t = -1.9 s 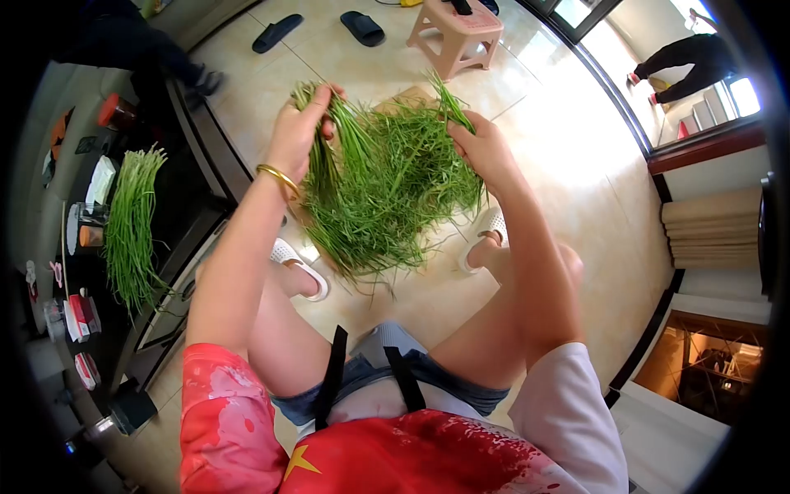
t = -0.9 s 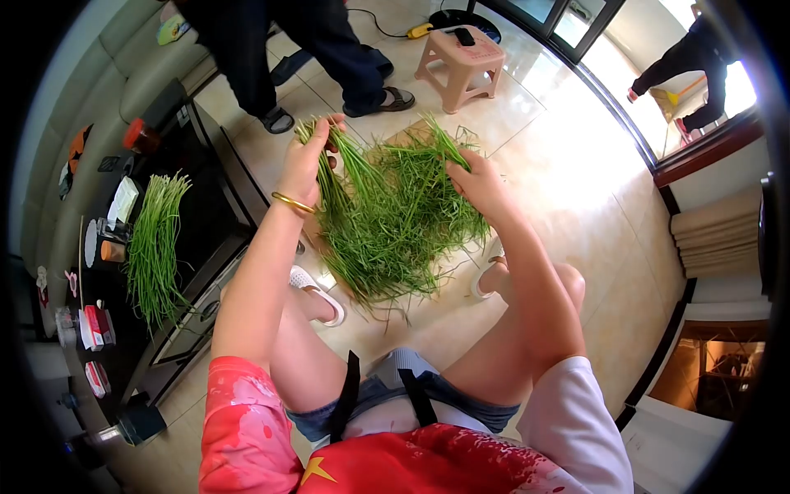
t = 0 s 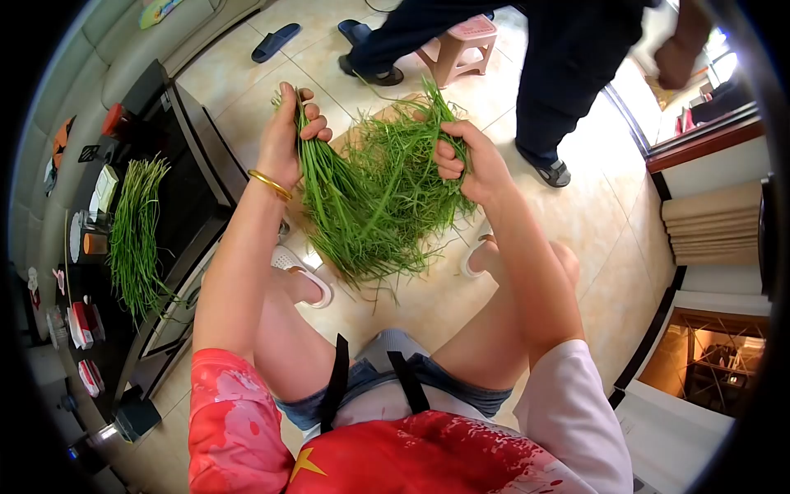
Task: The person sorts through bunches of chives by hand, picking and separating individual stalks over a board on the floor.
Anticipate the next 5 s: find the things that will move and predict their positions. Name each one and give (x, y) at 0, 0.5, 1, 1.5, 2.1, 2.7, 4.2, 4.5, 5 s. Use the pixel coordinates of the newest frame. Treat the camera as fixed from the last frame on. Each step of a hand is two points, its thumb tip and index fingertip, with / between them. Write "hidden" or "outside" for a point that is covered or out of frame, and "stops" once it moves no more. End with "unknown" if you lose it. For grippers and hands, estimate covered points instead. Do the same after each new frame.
large bunch of chives: (323, 170) (327, 178) (347, 185) (357, 176) (311, 149) (357, 181) (352, 182) (348, 187) (341, 187)
small handful of chive stalks: (449, 133) (446, 129) (407, 152) (403, 156) (477, 155) (440, 143) (401, 144) (393, 148) (392, 150)
left hand: (286, 84)/(307, 95) (327, 97)/(339, 103) (372, 112)/(387, 125) (367, 110)/(381, 121) (290, 80)/(311, 87) (345, 110)/(358, 119) (367, 124)/(374, 134) (339, 116)/(361, 120) (337, 126)/(352, 123)
right hand: (445, 126)/(425, 118) (444, 121)/(418, 123) (401, 161)/(405, 144) (403, 175)/(408, 167) (476, 134)/(457, 136) (435, 131)/(421, 131) (399, 143)/(397, 145) (390, 149)/(388, 152) (386, 153)/(386, 158)

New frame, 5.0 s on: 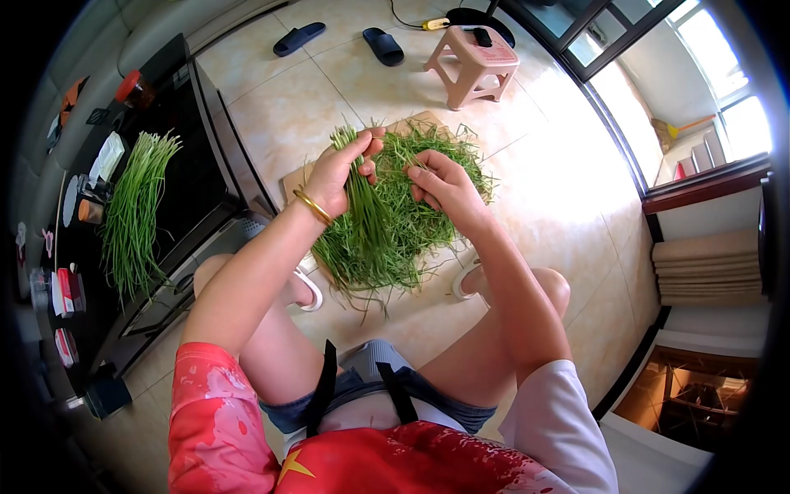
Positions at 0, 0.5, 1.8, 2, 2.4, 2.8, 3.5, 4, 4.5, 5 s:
large bunch of chives: (360, 195) (341, 197) (325, 194) (349, 202) (354, 205) (312, 166) (338, 171) (358, 195) stops
small handful of chive stalks: (417, 167) (424, 163) (418, 159) (404, 160) (396, 167) hidden hidden hidden hidden (393, 163)
left hand: (367, 134)/(380, 133) (351, 134)/(350, 145) (342, 124)/(349, 134) (382, 155)/(390, 155) (388, 158)/(395, 162) (289, 91)/(303, 91) (328, 102)/(345, 116) (367, 134)/(380, 140) (370, 142)/(383, 150) (370, 142)/(381, 150)
right hand: (412, 169)/(410, 173) (421, 163)/(419, 167) (417, 159)/(410, 163) (411, 165)/(402, 168) (399, 174)/(396, 181) (439, 175)/(432, 182) (441, 164)/(430, 159) (395, 159)/(396, 153) (388, 169)/(391, 167) (393, 167)/(392, 169)

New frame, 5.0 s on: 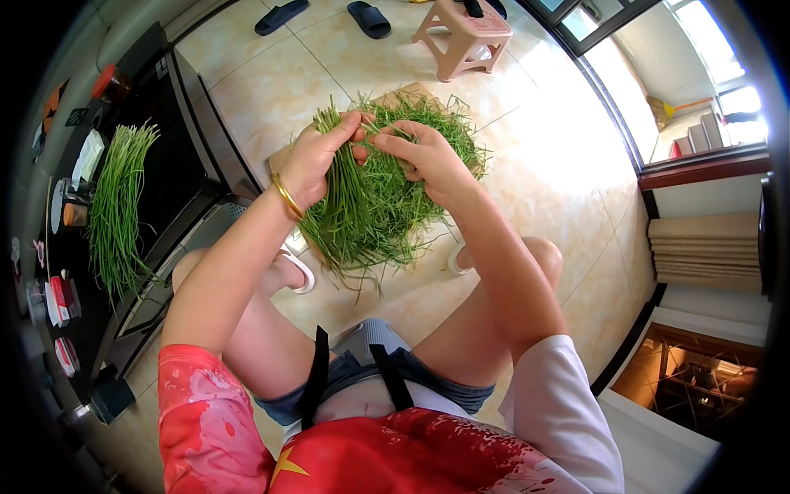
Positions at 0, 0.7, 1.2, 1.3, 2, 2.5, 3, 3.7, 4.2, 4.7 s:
large bunch of chives: (343, 177) (347, 173) (350, 177) (362, 176) (346, 174) (346, 176) (336, 163) (355, 178) (331, 159) (339, 167)
small handful of chive stalks: (380, 136) (394, 136) (439, 151) (436, 152) (409, 154) (414, 154) (416, 158) (416, 160) (415, 165) (412, 168)
left hand: (354, 113)/(368, 122) (377, 129)/(371, 134) (377, 122)/(365, 115) (397, 130)/(387, 121) (388, 135)/(381, 136) (389, 127)/(383, 130) (352, 94)/(353, 111) (389, 123)/(381, 125) (351, 93)/(350, 97) (362, 100)/(361, 110)
right hand: (380, 140)/(380, 142) (389, 141)/(389, 142) (437, 141)/(430, 144) (433, 140)/(427, 145) (407, 143)/(397, 154) (411, 141)/(402, 152) (411, 144)/(400, 156) (411, 140)/(401, 152) (407, 145)/(398, 159) (401, 150)/(393, 162)

